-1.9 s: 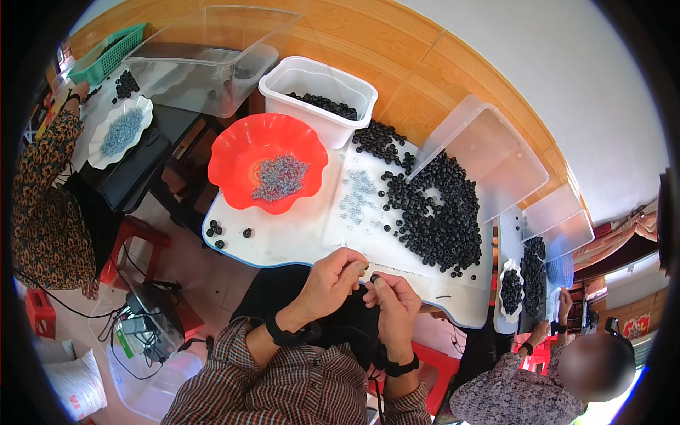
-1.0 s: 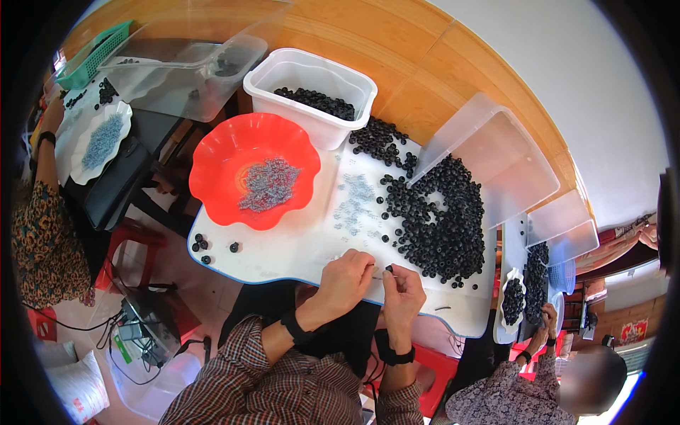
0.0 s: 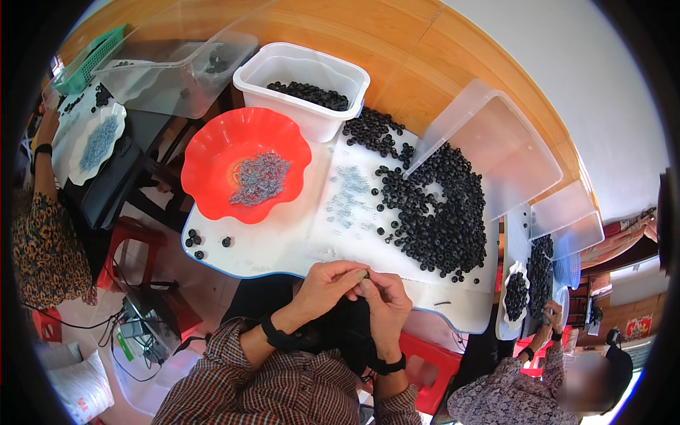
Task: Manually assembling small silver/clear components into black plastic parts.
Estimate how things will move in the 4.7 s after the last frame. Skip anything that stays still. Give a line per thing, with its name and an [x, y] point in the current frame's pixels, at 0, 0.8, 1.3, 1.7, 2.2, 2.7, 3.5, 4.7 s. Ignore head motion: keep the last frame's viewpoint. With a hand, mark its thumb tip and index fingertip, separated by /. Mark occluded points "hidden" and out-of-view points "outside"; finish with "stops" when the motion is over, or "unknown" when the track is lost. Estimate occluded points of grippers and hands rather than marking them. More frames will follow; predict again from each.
small round black plastic part: [367, 274] [347, 264] [333, 256] [338, 263] [341, 268] stops
left hand: [359, 274]/[368, 270] [324, 253]/[333, 250] [322, 253]/[336, 247] [327, 259]/[339, 254] [332, 262]/[344, 260] [339, 269]/[349, 269] stops
right hand: [367, 282]/[371, 274] [366, 242]/[368, 238] [358, 261]/[360, 256] [347, 271]/[349, 262] [349, 276]/[352, 269] [354, 282]/[356, 276] stops

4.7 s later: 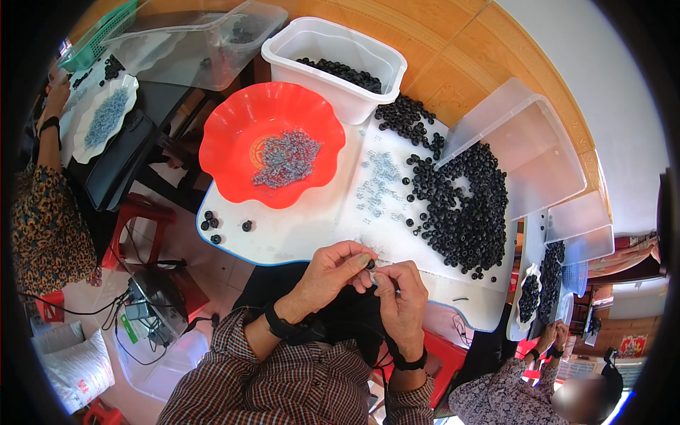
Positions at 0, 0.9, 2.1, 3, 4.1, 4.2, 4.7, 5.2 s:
right hand: [380, 273]/[383, 273] [378, 271]/[384, 271] [417, 246]/[419, 240] [404, 267]/[404, 259] [382, 274]/[385, 265] [382, 274]/[385, 266] stops

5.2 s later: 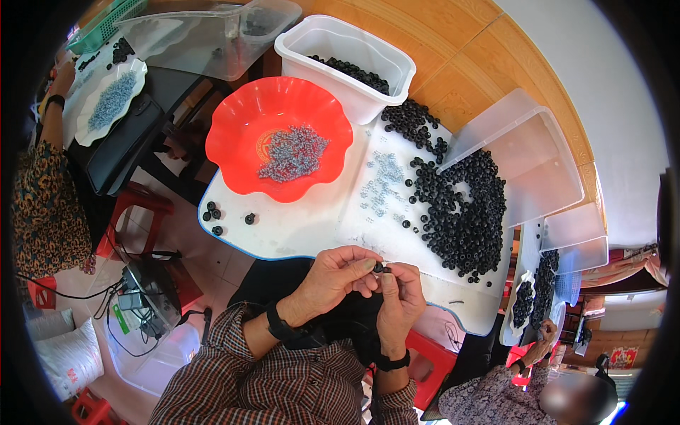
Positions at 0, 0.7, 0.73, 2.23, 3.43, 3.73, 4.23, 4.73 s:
small round black plastic part: [379, 267] [380, 267] [380, 267] [363, 264] [382, 254] [390, 185] hidden hidden
left hand: [367, 261]/[379, 260] [370, 262]/[379, 260] [370, 263]/[380, 260] [351, 257]/[367, 254] [366, 258]/[370, 239] [355, 244]/[357, 232] stops
right hand: [387, 275]/[389, 268] [385, 274]/[390, 269] [385, 274]/[390, 269] [381, 278]/[384, 267] [391, 260]/[389, 253] [405, 184]/[396, 186] [451, 133]/[445, 127] [418, 233]/[420, 228]

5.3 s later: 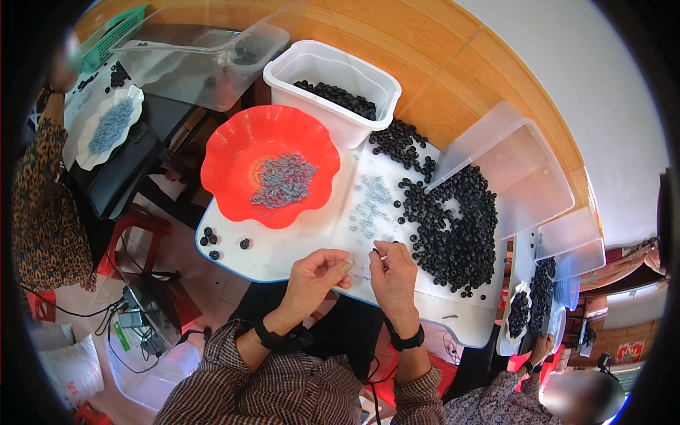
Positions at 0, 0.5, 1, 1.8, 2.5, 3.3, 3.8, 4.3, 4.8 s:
small round black plastic part: [395, 244] [395, 244] [396, 248] [367, 251] [334, 255] [342, 264] [338, 264] [343, 267] [346, 271]
tiny silver metal component: hidden hidden hidden hidden hidden hidden [351, 271] [355, 272] [364, 278]
left hand: [346, 267]/[348, 257] [346, 267]/[350, 258] [349, 271]/[354, 262] [337, 262]/[345, 252] [328, 253]/[339, 245] [338, 264]/[347, 255] [330, 260]/[346, 253] [335, 264]/[349, 258] [338, 268]/[352, 262]
right hand: [377, 255]/[378, 246] [402, 257]/[404, 245] [398, 253]/[401, 245] [369, 262]/[368, 253] [366, 252]/[366, 245] [357, 275]/[353, 263] [361, 275]/[356, 265] [359, 280]/[355, 268] [369, 282]/[373, 265]

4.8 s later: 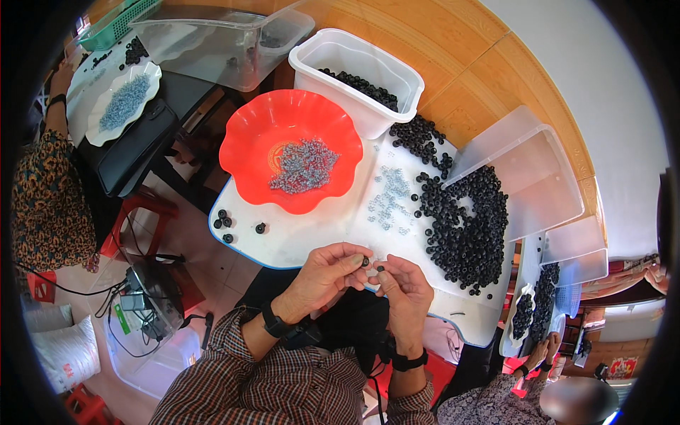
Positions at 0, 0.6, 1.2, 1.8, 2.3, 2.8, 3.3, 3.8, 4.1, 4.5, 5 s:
small round black plastic part: [364, 260] [372, 268] [373, 269] [372, 267] [374, 270] stops
left hand: [355, 257]/[368, 252] [362, 263]/[375, 259] [363, 264]/[377, 261] [361, 263]/[374, 258] [364, 265]/[375, 261] [364, 265]/[375, 260] [364, 265]/[375, 262] [363, 264]/[376, 263] [362, 264]/[375, 262] [365, 266]/[376, 264] [366, 269]/[376, 264]
right hand: [384, 273]/[389, 257] [381, 276]/[387, 266] [382, 274]/[384, 265] [377, 276]/[381, 269] unknown

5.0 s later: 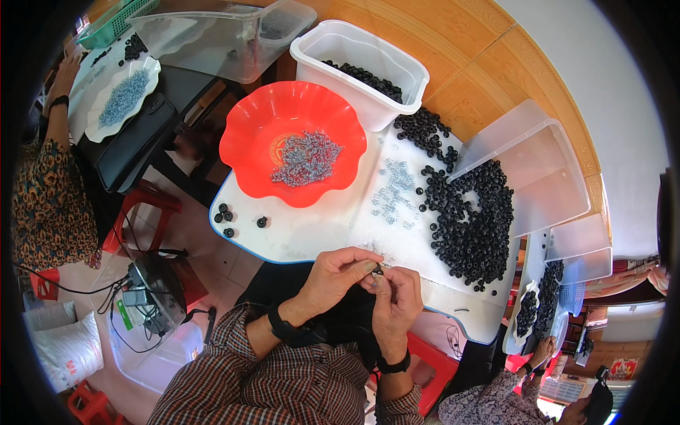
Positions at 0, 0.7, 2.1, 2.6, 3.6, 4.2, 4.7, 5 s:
small round black plastic part: [377, 269] [374, 272] [363, 265] [365, 253] hidden hidden hidden hidden
left hand: [369, 264]/[380, 259] [368, 267]/[377, 265] [354, 257]/[371, 258] [356, 243]/[377, 245] [405, 91]/[403, 101] [413, 158]/[408, 162] [385, 228]/[383, 217] [378, 229]/[381, 219]

